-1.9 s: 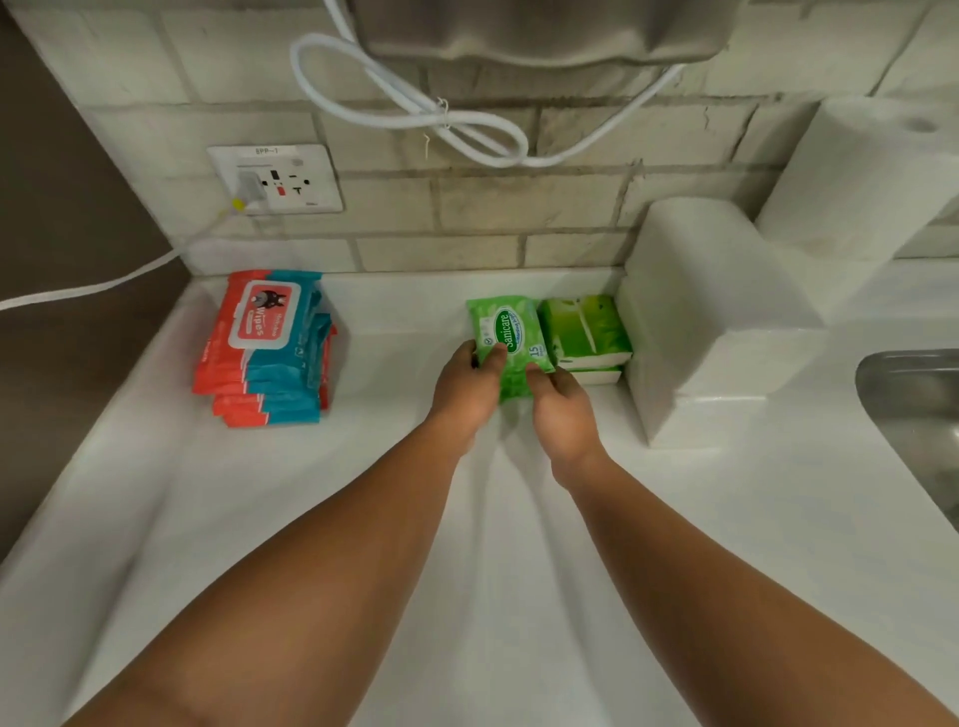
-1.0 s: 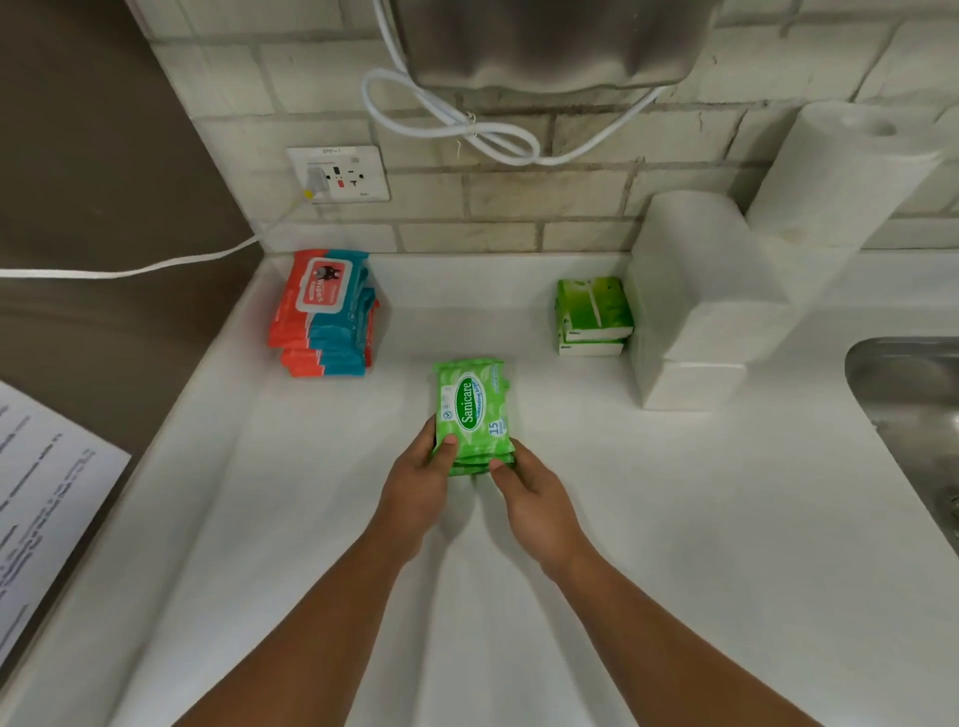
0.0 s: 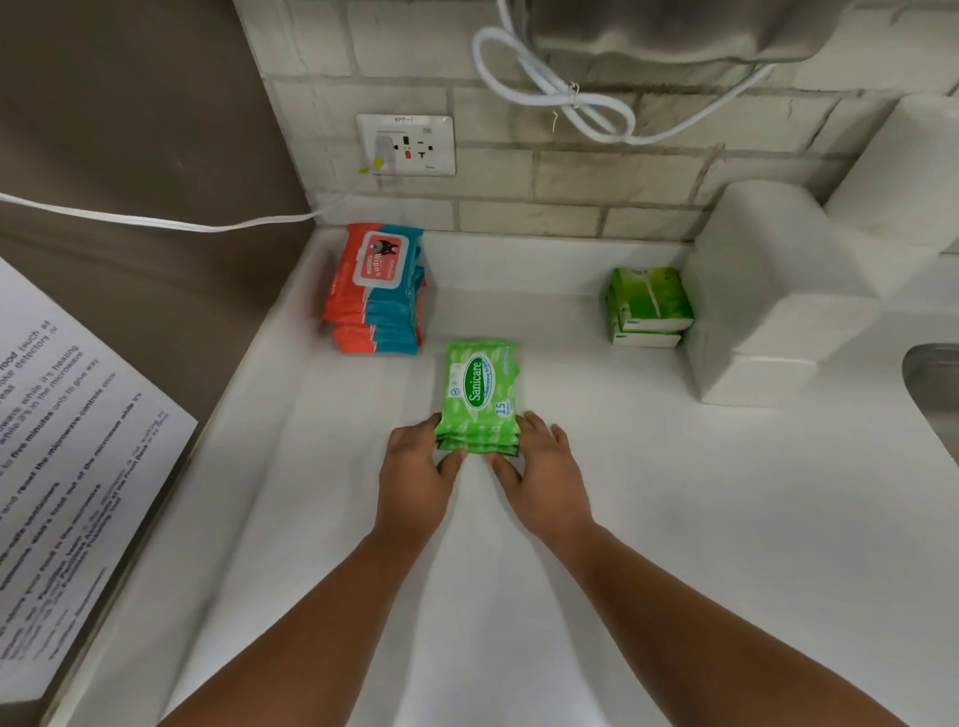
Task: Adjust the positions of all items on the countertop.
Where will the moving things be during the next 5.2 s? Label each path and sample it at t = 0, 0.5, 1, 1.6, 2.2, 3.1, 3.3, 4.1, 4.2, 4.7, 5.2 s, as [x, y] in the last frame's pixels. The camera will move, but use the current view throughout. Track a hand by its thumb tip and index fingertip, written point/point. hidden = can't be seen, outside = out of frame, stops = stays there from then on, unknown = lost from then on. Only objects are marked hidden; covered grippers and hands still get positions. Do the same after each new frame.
stack of green Sanicare wipe packs: [479, 393] [472, 332] [472, 308] [468, 296] stops
stack of green-and-white tissue packs: [649, 304] [649, 304] [649, 304] [649, 304] [649, 304] [645, 301] [635, 302] [593, 365] [590, 365] [590, 376] [577, 412]
left hand: [461, 455]/[449, 420] [451, 383]/[439, 352] [453, 358]/[426, 322] [464, 364]/[444, 342] [463, 373]/[451, 353] [622, 299]/[626, 294] [621, 305]/[628, 308] [573, 385]/[574, 375] [571, 373]/[560, 367] [564, 393]/[564, 385] [550, 445]/[536, 423]
right hand: [494, 451]/[496, 428] [491, 377]/[497, 365] [481, 353]/[495, 339] [475, 343]/[489, 325] [487, 354]/[507, 332] [666, 317]/[672, 315] [663, 321]/[654, 323] [624, 411]/[631, 394] [630, 397]/[640, 373] [627, 408]/[617, 402] [625, 457]/[618, 435]

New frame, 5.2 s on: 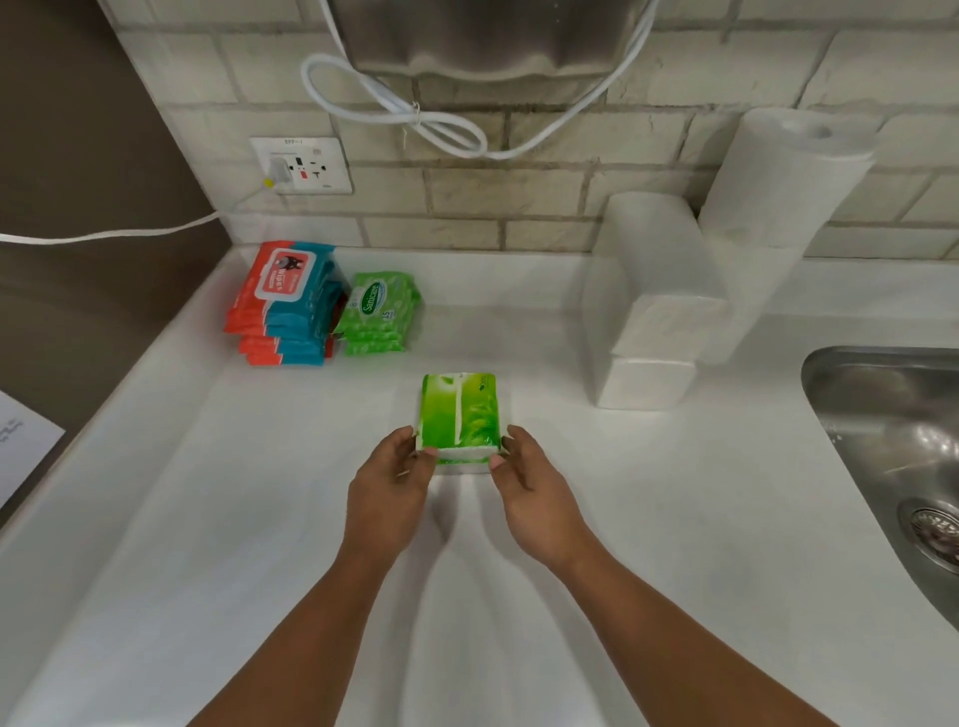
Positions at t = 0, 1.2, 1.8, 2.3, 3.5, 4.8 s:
stack of green-and-white tissue packs: [458, 417] [456, 322] [456, 306] stops
stack of white paper towel packs: [650, 297] [650, 297] [650, 297] [650, 297] [643, 307] [543, 483]
left hand: [427, 450]/[419, 428] [436, 384]/[415, 350] [449, 381]/[433, 347] [446, 379]/[440, 356] [600, 286]/[637, 305] [485, 523]/[502, 489]
right hand: [497, 460]/[494, 439] [471, 361]/[483, 357] [477, 339]/[486, 335] [476, 383]/[500, 366] [707, 291]/[662, 301] [610, 502]/[567, 483]

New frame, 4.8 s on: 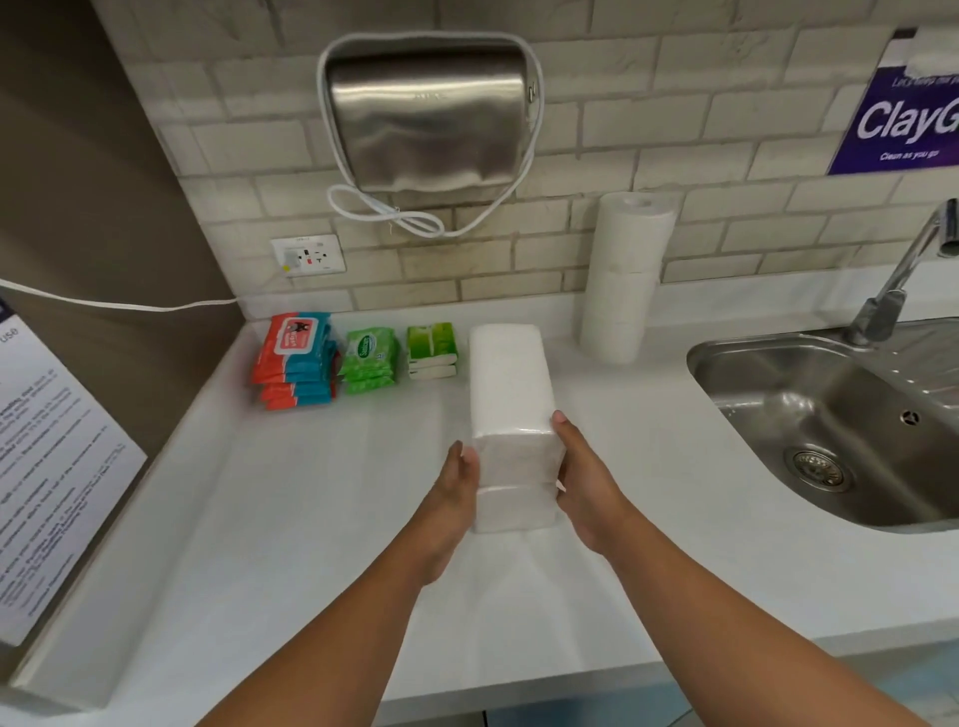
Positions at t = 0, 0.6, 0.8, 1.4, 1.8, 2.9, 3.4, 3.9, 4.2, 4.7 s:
stack of white paper towel packs: [512, 424] [515, 407] [515, 385] [507, 340] [504, 326] [495, 323] stops
stack of white toilet paper rolls: [625, 279] [625, 279] [625, 279] [625, 279] [625, 279] [625, 279] [625, 279] [637, 264] [642, 279] [643, 323]
left hand: [480, 442]/[486, 443] [502, 496]/[495, 462] [503, 468]/[496, 433] [500, 409]/[488, 386] [498, 392]/[486, 372] [594, 370]/[587, 372] [610, 260]/[586, 280] [601, 252]/[609, 271] [605, 262]/[611, 282] [599, 304]/[600, 326]
right hand: [552, 414]/[528, 422] [522, 488]/[528, 446] [525, 463]/[529, 424] [521, 405]/[523, 374] [519, 388]/[519, 362] [598, 370]/[589, 367] [673, 269]/[657, 285] [671, 250]/[645, 253] [679, 260]/[649, 266] [686, 306]/[653, 308]

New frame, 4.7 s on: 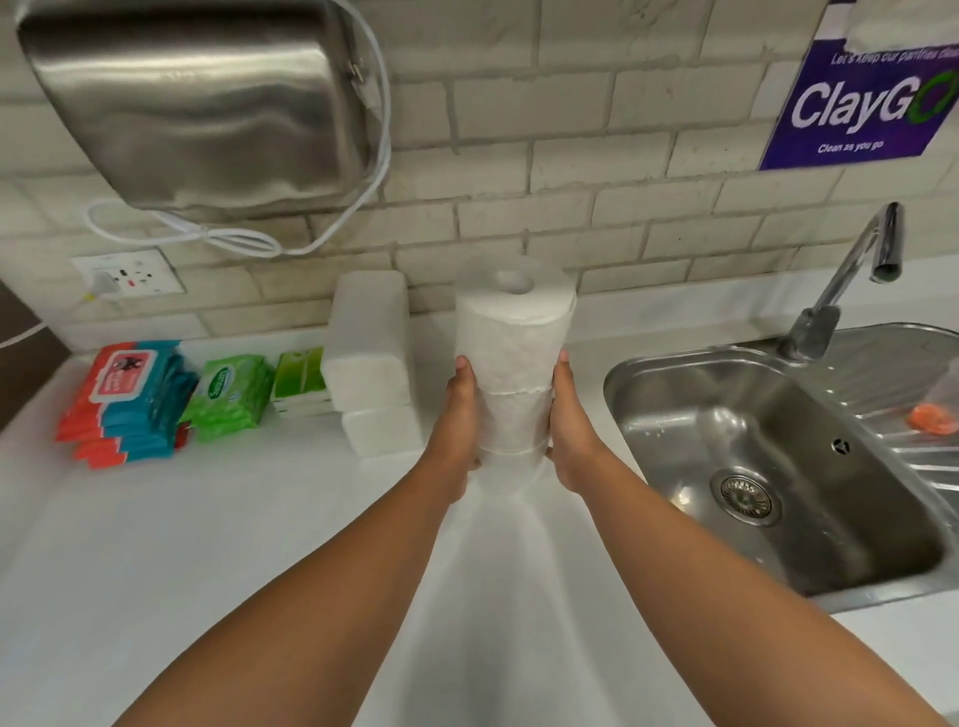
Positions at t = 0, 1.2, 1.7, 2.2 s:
stack of white toilet paper rolls: [512, 375] [483, 354] [470, 307] [467, 298]
left hand: [458, 352]/[478, 367] [488, 446]/[451, 416] [480, 399]/[458, 379] [477, 381]/[458, 363]
right hand: [564, 353]/[529, 352] [515, 433]/[515, 403] [496, 376]/[498, 363] [494, 358]/[491, 349]

